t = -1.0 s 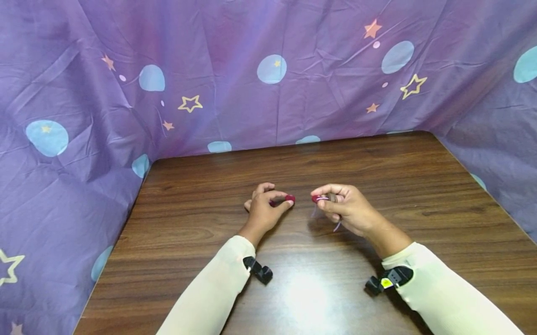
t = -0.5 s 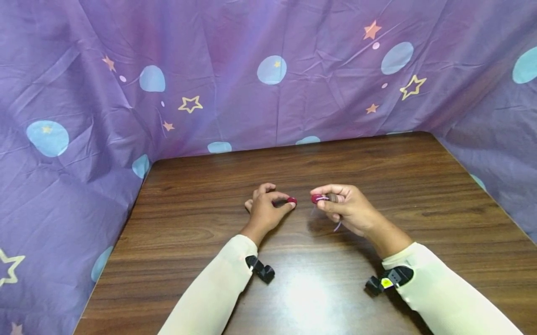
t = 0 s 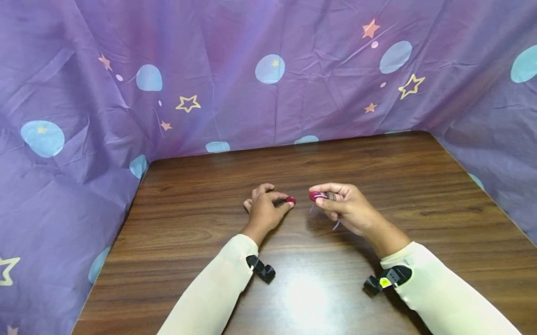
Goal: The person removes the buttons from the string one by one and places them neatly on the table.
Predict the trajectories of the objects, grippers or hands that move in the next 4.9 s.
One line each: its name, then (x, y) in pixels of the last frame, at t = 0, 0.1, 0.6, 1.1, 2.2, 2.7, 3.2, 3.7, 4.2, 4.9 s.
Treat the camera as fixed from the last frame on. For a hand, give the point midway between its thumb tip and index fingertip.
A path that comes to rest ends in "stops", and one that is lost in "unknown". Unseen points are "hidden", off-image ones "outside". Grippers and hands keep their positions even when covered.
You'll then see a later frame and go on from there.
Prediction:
left hand: (298, 200) (298, 199) (297, 200) (297, 200) (293, 195) (296, 191) (308, 197) (313, 200) (316, 202) (316, 203)

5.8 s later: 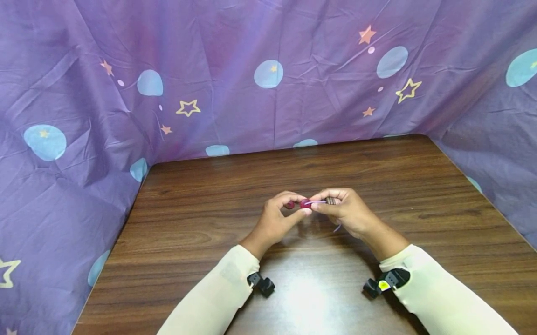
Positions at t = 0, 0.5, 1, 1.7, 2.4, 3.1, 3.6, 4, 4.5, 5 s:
purple string with threaded buttons: (331, 201) (331, 201) (332, 199) (341, 194) (350, 192) (364, 197) stops
right hand: (318, 202) (320, 203) (322, 200) (331, 195) (339, 193) (353, 197) stops

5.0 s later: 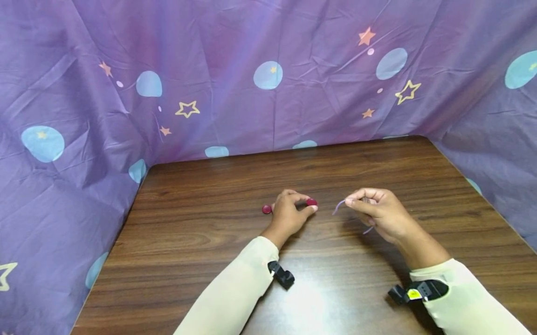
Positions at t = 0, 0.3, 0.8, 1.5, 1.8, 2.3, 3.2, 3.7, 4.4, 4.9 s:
purple string with threaded buttons: (364, 200) (364, 200) (363, 201) (359, 204) (360, 204) (358, 207) stops
right hand: (352, 202) (352, 202) (350, 200) (352, 206) (351, 205) (347, 206) (349, 209) (349, 210) stops

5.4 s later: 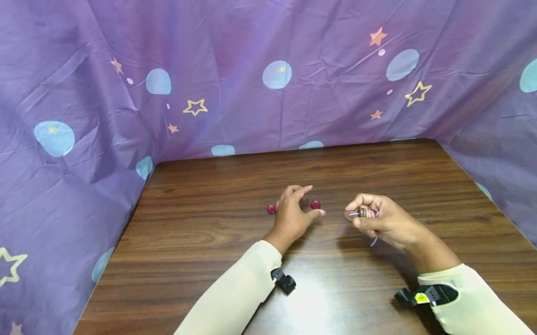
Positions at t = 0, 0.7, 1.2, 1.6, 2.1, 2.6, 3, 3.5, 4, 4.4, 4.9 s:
translucent gray button: (349, 215) (342, 215) (339, 219) (332, 220) (329, 221) (325, 223) (323, 225) (322, 224) (315, 225) (312, 225) (302, 224)
purple string with threaded buttons: (362, 213) (358, 213) (355, 216) (353, 217) (350, 218) (348, 220) (348, 221) (348, 220) stops
left hand: (325, 198) (329, 214) (331, 222) (332, 223) (331, 221) (331, 223) (332, 225) (330, 225) (323, 226) (319, 225) (311, 224)
right hand: (356, 217) (349, 214) (348, 220) (342, 221) (339, 220) (336, 223) (335, 224) (336, 222) (335, 223) (337, 222) (340, 218)

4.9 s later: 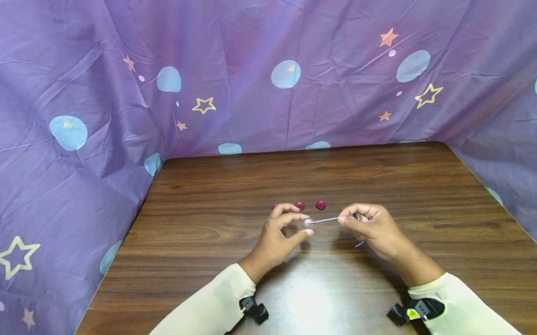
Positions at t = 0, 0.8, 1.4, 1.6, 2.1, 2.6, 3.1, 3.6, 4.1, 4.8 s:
translucent gray button: (308, 223) (289, 218) (282, 216) (280, 218) stops
left hand: (317, 224) (299, 218) (290, 217) (288, 218) stops
right hand: (346, 219) (348, 217) (349, 218) (350, 216) (352, 211) stops

